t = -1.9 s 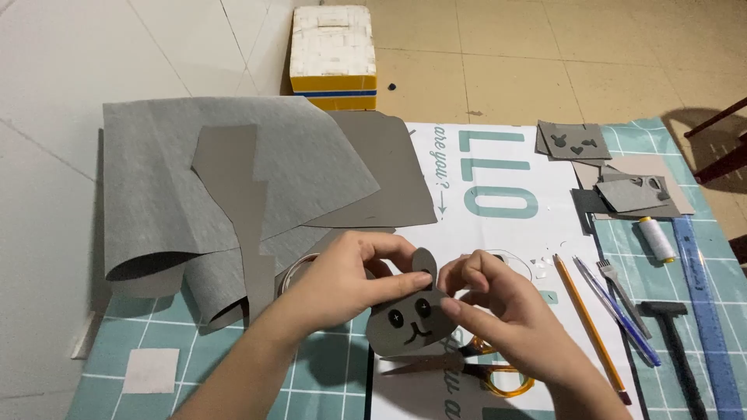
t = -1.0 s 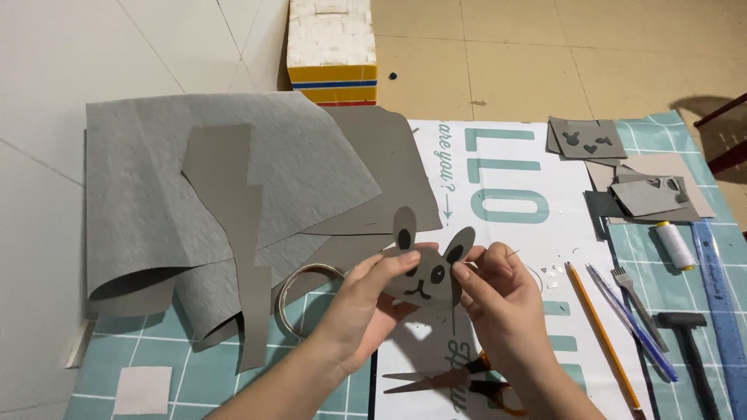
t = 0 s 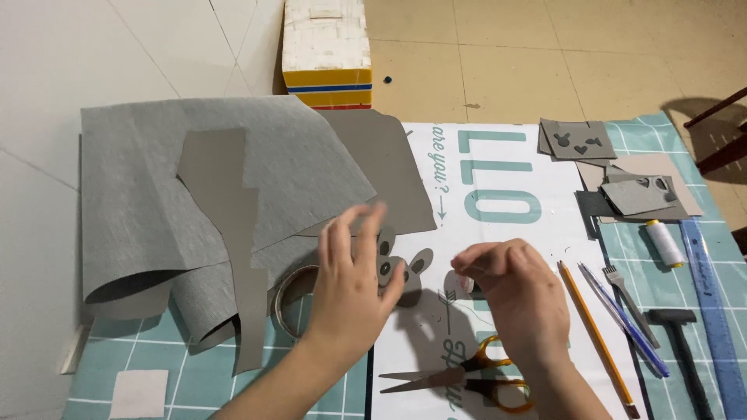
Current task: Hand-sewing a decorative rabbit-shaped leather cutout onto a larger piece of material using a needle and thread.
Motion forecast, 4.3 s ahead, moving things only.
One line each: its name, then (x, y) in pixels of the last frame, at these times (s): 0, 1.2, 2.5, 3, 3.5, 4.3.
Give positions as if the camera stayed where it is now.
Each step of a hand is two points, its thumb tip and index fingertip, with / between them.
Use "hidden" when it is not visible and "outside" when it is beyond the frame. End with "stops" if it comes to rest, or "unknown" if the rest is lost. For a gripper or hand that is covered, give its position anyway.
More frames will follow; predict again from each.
orange-handled scissors: (455, 375) (455, 375) (487, 403) (497, 388) (507, 374) (481, 370)
sewing needle: hidden (445, 276) (410, 235) (407, 239) (404, 243) (405, 235)
left hand: (400, 260)/(383, 210) (432, 280)/(441, 285) (411, 260)/(420, 262) (425, 273)/(429, 265) (407, 269)/(418, 269) (404, 258)/(415, 257)
right hand: (510, 254)/(499, 278) (467, 271)/(448, 262) outside/(531, 405) unknown

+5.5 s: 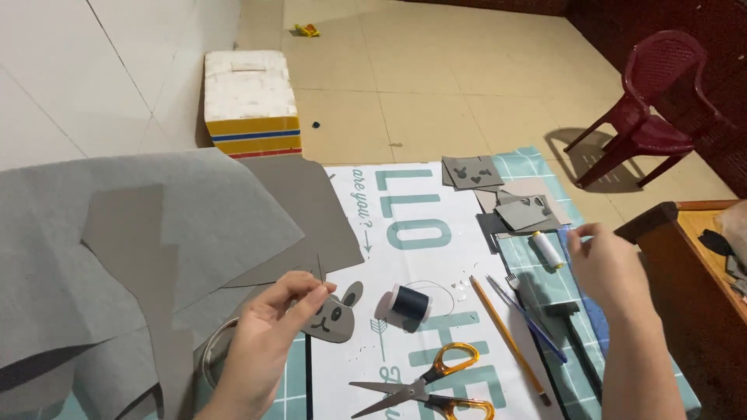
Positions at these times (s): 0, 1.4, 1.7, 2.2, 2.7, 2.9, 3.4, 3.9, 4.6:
sewing needle: (320, 270) hidden (329, 279) (370, 282) (389, 271) (389, 272) (375, 280) (358, 289) (369, 284)
left hand: (319, 290)/(327, 295) (336, 304)/(347, 301) (330, 301)/(342, 301) (357, 292)/(353, 309) (376, 283)/(375, 288) (385, 294)/(386, 295) (369, 286)/(369, 282) (371, 294)/(370, 288) (368, 292)/(367, 290)
right hand: (570, 234)/(573, 240) (381, 292)/(378, 297) (544, 226)/(546, 230) (525, 235)/(523, 220) (464, 313)/(456, 312) (461, 312)/(454, 315) (436, 273)/(434, 266) (382, 298)/(379, 289) (383, 290)/(382, 286)

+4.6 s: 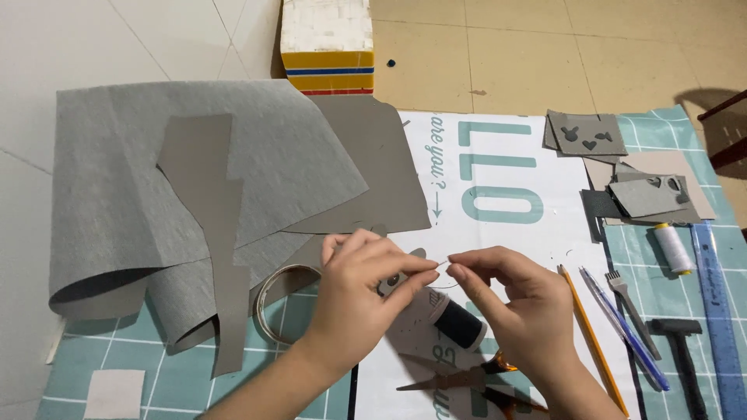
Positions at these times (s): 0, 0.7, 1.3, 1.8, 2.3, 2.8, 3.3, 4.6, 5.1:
spool of dark thread: (458, 322) (458, 322) (458, 322) (458, 322) (458, 322) (458, 322) (458, 322) (429, 370) (457, 382)
sewing needle: (439, 265) (448, 277) (451, 282) (452, 285) (452, 285) (445, 289) (422, 317) (403, 257) (453, 301)
length of dark thread: hidden hidden hidden hidden hidden hidden hidden (393, 223) (432, 331)
left hand: (437, 274)/(436, 272) (447, 283)/(447, 284) (451, 288)/(450, 289) (451, 290)/(450, 289) (451, 292)/(451, 290) (444, 289)/(440, 264) (433, 278)/(424, 291) (398, 256)/(412, 258) (436, 309)/(450, 310)
right hand: (454, 273)/(452, 267) (459, 281)/(461, 289) (459, 284)/(465, 294) (459, 283)/(465, 295) (459, 283)/(464, 294) (453, 280)/(449, 286) (432, 306)/(428, 303) (417, 367)/(433, 304) (450, 391)/(456, 352)

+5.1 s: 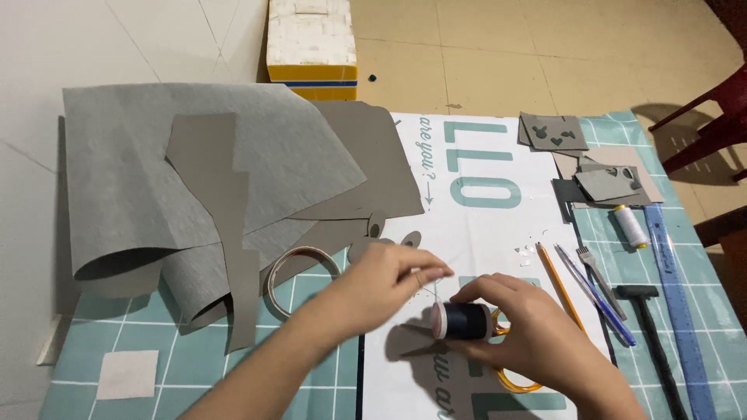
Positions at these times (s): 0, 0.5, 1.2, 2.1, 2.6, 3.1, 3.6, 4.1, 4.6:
spool of dark thread: (462, 321) (503, 264) (646, 241) (503, 280) (488, 258) (481, 233) (513, 218) (512, 221) (520, 235)
sewing needle: (452, 262) (445, 255) hidden (437, 223) (397, 211) (400, 214) (359, 216) (337, 191) (331, 192)
length of dark thread: (434, 292) (454, 274) (464, 244) (432, 314) (425, 297) (424, 239) (413, 233) (411, 222) (399, 212)
left hand: (438, 268)/(449, 273) (436, 260)/(434, 282) (300, 218)/(303, 250) (433, 243)/(466, 251) (396, 227)/(424, 221) (392, 228)/(419, 250) (353, 224)/(350, 262) (330, 205)/(344, 227) (326, 202)/(333, 233)
right hand: (452, 346)/(455, 310) (502, 285)/(506, 250) (689, 211)/(634, 218) (514, 280)/(506, 246) (493, 263)/(502, 235) (471, 243)/(506, 218) (536, 192)/(522, 199) (497, 234)/(508, 202) (521, 324)/(519, 310)

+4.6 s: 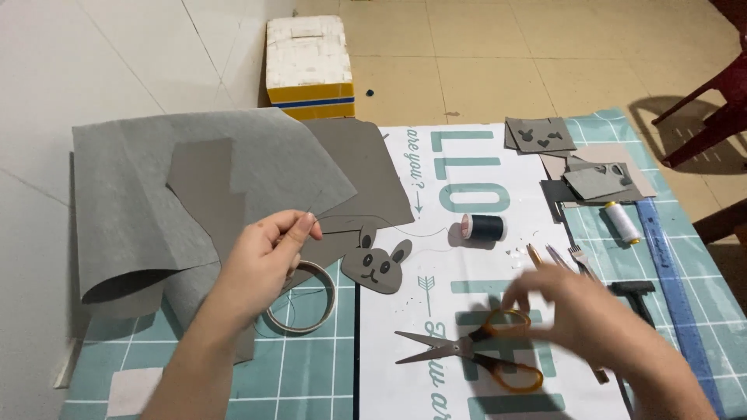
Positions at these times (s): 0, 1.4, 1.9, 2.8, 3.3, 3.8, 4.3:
orange-handled scissors: (461, 348) (495, 235) (499, 234) (498, 235) (489, 289) (475, 296) (481, 297)
sewing needle: (313, 207) (300, 211) (218, 196) hidden hidden (318, 197) hidden
length of dark thread: (379, 222) (367, 230) (325, 230) (223, 254) (262, 235) (304, 294) (423, 255)
left hand: (308, 216)/(317, 246) (290, 233)/(305, 273) (212, 225)/(234, 273) (8, 278)/(26, 316) (208, 224)/(236, 261) (313, 221)/(331, 262) (374, 284)/(386, 306)
right hand: (510, 325)/(507, 311) (515, 233)/(512, 293) (521, 228)/(519, 293) (519, 228)/(522, 287) (488, 316)/(521, 320) (481, 335)/(480, 313) (502, 188)/(480, 196)

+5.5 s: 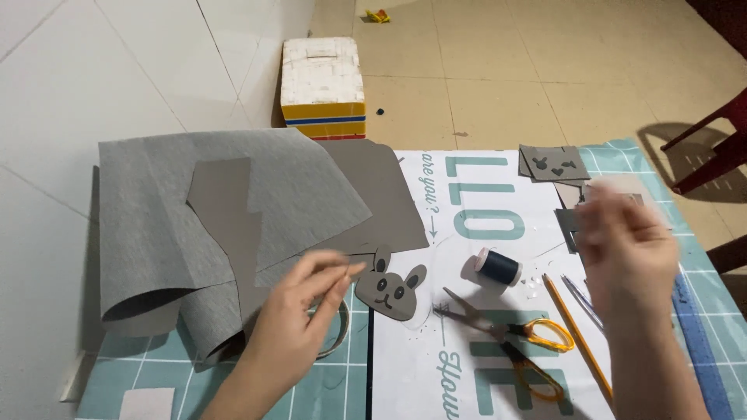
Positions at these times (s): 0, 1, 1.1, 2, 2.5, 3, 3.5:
sewing needle: hidden (438, 271) (437, 271) (428, 279) (433, 286) (427, 276) hidden
length of dark thread: (467, 280) (418, 343) (420, 344) (412, 350) (409, 350) (419, 328) (422, 336)
left hand: (345, 281)/(368, 267) (433, 286)/(435, 292) (434, 285)/(434, 294) (428, 291)/(436, 290) (434, 300)/(434, 297) (434, 287)/(435, 296) (441, 308)/(439, 320)
right hand: (595, 209)/(587, 195) (420, 320)/(427, 338) (419, 321)/(431, 338) (435, 280)/(430, 281) (433, 280)/(437, 284) (435, 281)/(431, 286) (435, 295)/(437, 298)

